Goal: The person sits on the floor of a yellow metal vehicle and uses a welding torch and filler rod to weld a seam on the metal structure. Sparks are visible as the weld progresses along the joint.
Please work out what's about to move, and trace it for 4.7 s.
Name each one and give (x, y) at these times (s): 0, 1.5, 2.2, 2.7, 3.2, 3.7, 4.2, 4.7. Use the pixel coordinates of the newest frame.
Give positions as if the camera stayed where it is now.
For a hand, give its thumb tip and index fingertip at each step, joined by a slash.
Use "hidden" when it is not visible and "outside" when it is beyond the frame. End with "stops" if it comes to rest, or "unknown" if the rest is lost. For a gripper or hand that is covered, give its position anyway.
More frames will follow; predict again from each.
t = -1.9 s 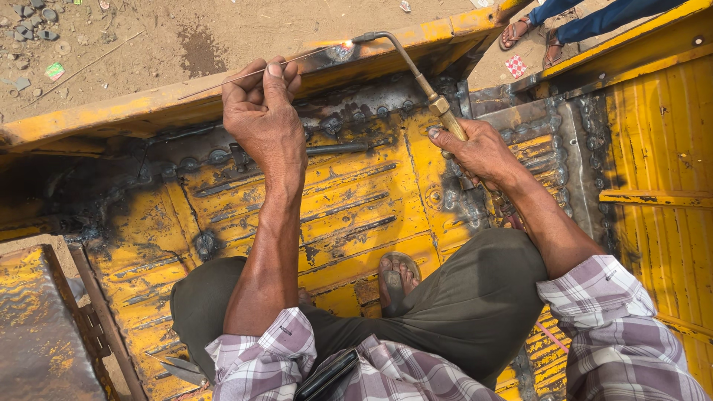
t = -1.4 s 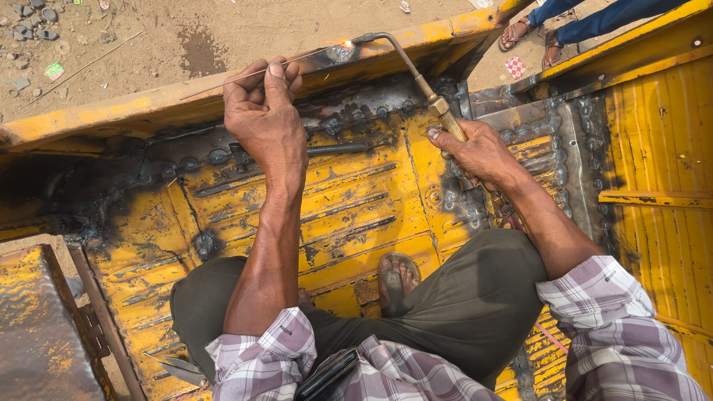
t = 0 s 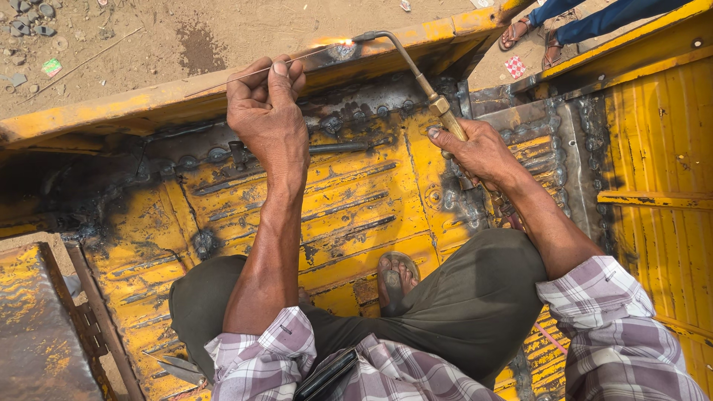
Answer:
thin filler rod: (264, 69) (269, 70) (272, 70) (272, 69) (271, 67) (275, 65) stops
left hand: (277, 66)/(270, 60) (284, 66)/(280, 61) (287, 65)/(282, 61) (286, 66)/(282, 61) (286, 61)/(279, 56) (291, 62)/(287, 55) stops

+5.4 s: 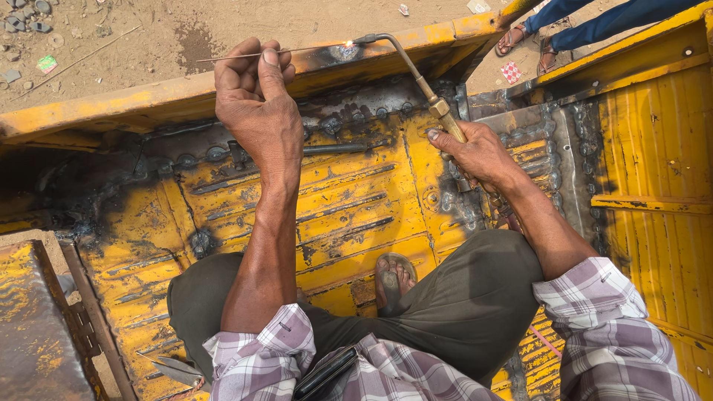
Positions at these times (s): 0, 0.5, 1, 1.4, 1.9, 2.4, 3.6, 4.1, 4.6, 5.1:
thin filler rod: (271, 52) (269, 53) (269, 54) (270, 56) (269, 56) (267, 58) stops
left hand: (269, 55)/(259, 43) (266, 55)/(260, 47) (268, 57)/(261, 48) (268, 56)/(262, 49) (269, 57)/(262, 49) (269, 58)/(262, 50) (267, 60)/(261, 53) (271, 60)/(265, 53) stops

